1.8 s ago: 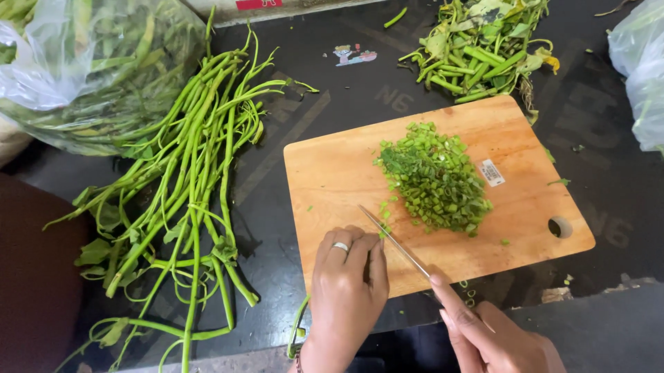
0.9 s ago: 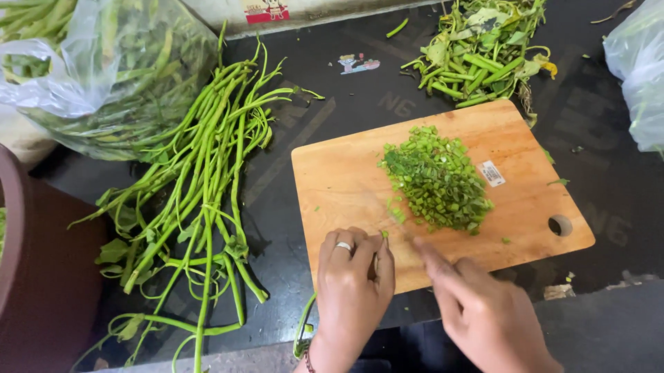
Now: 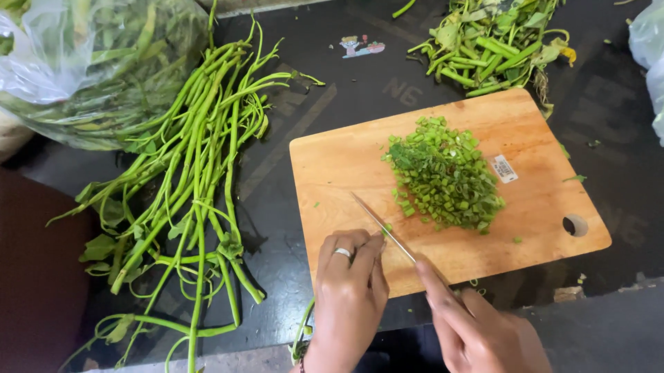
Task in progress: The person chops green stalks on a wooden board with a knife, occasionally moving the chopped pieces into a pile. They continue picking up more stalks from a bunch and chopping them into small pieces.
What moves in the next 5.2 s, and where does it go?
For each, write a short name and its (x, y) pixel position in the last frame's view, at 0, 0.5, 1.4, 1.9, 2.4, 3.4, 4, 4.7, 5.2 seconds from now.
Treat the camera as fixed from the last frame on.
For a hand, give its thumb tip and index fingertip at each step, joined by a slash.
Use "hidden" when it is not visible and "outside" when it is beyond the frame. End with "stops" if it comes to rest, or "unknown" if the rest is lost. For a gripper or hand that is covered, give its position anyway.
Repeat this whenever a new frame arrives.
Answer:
kitchen knife with brown handle: (400, 246) (386, 237) (430, 268) (414, 262) (387, 239) (418, 261) (392, 247) (381, 236) (440, 228)
green stalk with leafy tip: (308, 313) (307, 312) (304, 327) (304, 317) (306, 322) (302, 336) (300, 331) (304, 337) (295, 343)
right hand: (440, 306)/(421, 263) (419, 298)/(401, 249) (469, 319)/(483, 293) (447, 313)/(474, 319) (406, 278)/(431, 277) (450, 307)/(463, 269) (412, 283)/(436, 271) (401, 274)/(425, 263) (463, 268)/(487, 266)

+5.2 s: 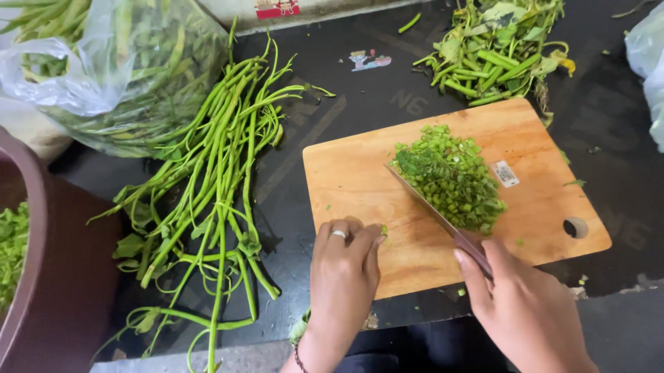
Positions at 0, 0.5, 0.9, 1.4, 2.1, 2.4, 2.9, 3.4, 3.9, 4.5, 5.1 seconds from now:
kitchen knife with brown handle: (441, 221) (439, 245) (439, 232) (454, 260) (428, 245) (427, 245) (396, 220) (378, 199) (437, 231) (412, 243) (404, 239)
green stalk with leafy tip: (303, 323) (304, 329) (309, 334) (384, 227) (385, 208) (384, 207) (382, 209) (388, 202) (379, 212) (376, 215) (374, 215)
left hand: (377, 240)/(377, 231) (383, 242)/(381, 231) (379, 243)/(384, 227) (378, 239)/(376, 236) (379, 220)/(377, 212) (378, 220)/(377, 212) (377, 224)/(377, 220) (380, 232)/(380, 228) (377, 221)/(373, 212) (372, 222)/(370, 221) (370, 228)/(369, 231)
right hand: (463, 258)/(487, 256) (444, 291)/(480, 273) (447, 287)/(484, 269) (480, 308)/(485, 282) (457, 294)/(452, 258) (455, 299)/(448, 263) (422, 268)/(409, 230) (401, 246)/(388, 204) (459, 270)/(454, 234) (441, 286)/(433, 250) (429, 291)/(420, 255)

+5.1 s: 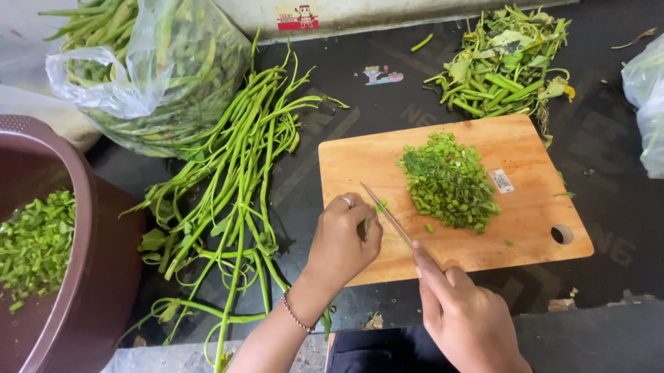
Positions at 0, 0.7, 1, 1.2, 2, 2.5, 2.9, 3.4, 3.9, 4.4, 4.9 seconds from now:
kitchen knife with brown handle: (403, 232) (386, 213) (396, 227) (405, 232) (411, 233) (412, 234) (412, 235) (409, 235) (394, 222) (391, 222) (404, 236)
green stalk with leafy tip: (378, 209) (378, 210) (371, 217) (370, 222) (369, 219) (368, 219) (366, 221) (365, 221) (375, 216) stops
left hand: (374, 220)/(372, 223) (375, 222)/(370, 225) (375, 220)/(372, 223) (375, 219)/(372, 221) (381, 217)/(375, 208) (375, 214)/(375, 211) stops
right hand: (423, 278)/(417, 245) (405, 254)/(399, 218) (426, 276)/(412, 239) (434, 276)/(423, 242) (433, 271)/(428, 238) (433, 271)/(429, 239) (434, 275)/(429, 241) (431, 274)/(426, 241) (413, 260)/(408, 228) (416, 268)/(405, 233) (426, 283)/(416, 246)

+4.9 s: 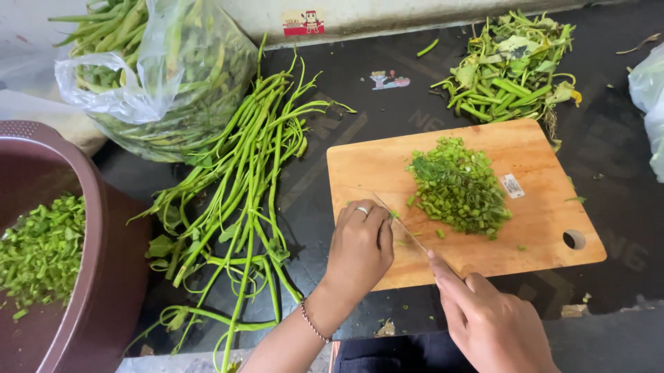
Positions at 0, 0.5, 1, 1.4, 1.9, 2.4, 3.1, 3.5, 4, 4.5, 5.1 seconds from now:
kitchen knife with brown handle: (417, 241) (394, 221) (398, 227) (409, 216) (421, 224) (421, 234) (406, 234) (400, 225) (414, 239) (423, 237) (419, 236)
left hand: (386, 223)/(387, 219) (386, 224)/(385, 222) (386, 225)/(383, 222) (388, 223)/(385, 219) (390, 224)/(396, 210) (384, 224)/(384, 220) (378, 223)/(378, 224) (381, 225)/(381, 224) (383, 223)/(377, 215) (378, 232)/(371, 229) (390, 228)/(385, 225)
right hand: (440, 289)/(430, 252) (425, 271)/(411, 237) (424, 273)/(409, 242) (431, 258)/(422, 224) (439, 261)/(440, 231) (444, 274)/(441, 244) (428, 281)/(420, 245) (419, 263)/(415, 234) (433, 280)/(429, 250) (442, 278)/(440, 247) (440, 283)/(434, 248)

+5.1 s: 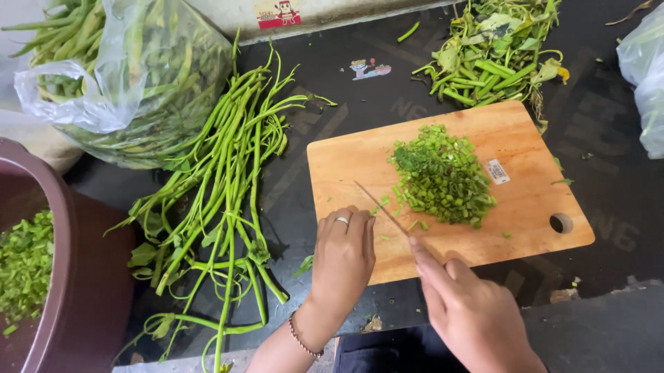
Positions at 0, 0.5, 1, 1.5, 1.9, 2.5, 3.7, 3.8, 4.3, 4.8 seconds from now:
kitchen knife with brown handle: (400, 229) (399, 218) (397, 232) (382, 225) (420, 223) (403, 242) (399, 254) (398, 250) (378, 235) (400, 245)
green stalk with leafy tip: (371, 214) (374, 215) (374, 220) (373, 220) (373, 220) (359, 243) (350, 247) (348, 247) (354, 235) (354, 247)
left hand: (371, 223)/(366, 219) (371, 233)/(371, 217) (367, 228)/(365, 222) (370, 232)/(368, 227) (371, 226)/(368, 218) (369, 235)/(364, 234) (358, 243)/(351, 240) (357, 242)/(354, 241) (356, 242)/(357, 239) (358, 247)/(358, 245)
right hand: (423, 276)/(415, 241) (423, 256)/(417, 225) (422, 278)/(415, 244) (408, 270)/(394, 234) (439, 263)/(437, 231) (426, 287)/(419, 251) (424, 296)/(416, 262) (421, 297)/(413, 261) (399, 276)/(390, 245) (417, 283)/(414, 252)

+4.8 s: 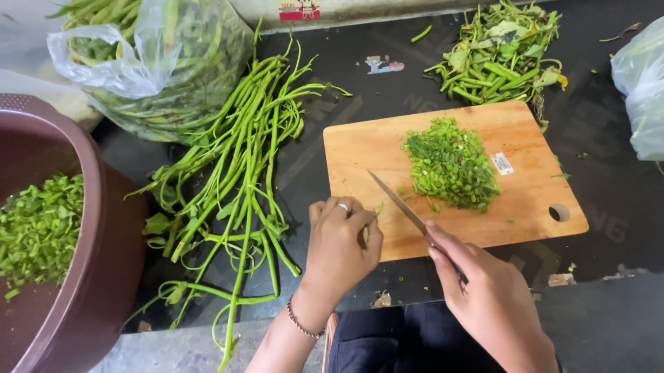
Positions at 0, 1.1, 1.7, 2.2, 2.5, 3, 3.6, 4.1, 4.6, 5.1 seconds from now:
kitchen knife with brown handle: (416, 221) (398, 214) (398, 227) (378, 216) (408, 216) (397, 228) (395, 226) (404, 227) (388, 220) (405, 212)
green stalk with leafy tip: (370, 223) (367, 222) (366, 223) (359, 225) (361, 225) (357, 223) (355, 233) (360, 226) (370, 220) (367, 224)
right hand: (431, 256)/(429, 227) (416, 252)/(410, 222) (416, 266)/(410, 235) (403, 259)/(389, 220) (424, 255)/(417, 226) (419, 267)/(410, 236) (417, 264)/(407, 232) (423, 268)/(416, 235) (410, 259)/(401, 225) (422, 247)/(418, 219)

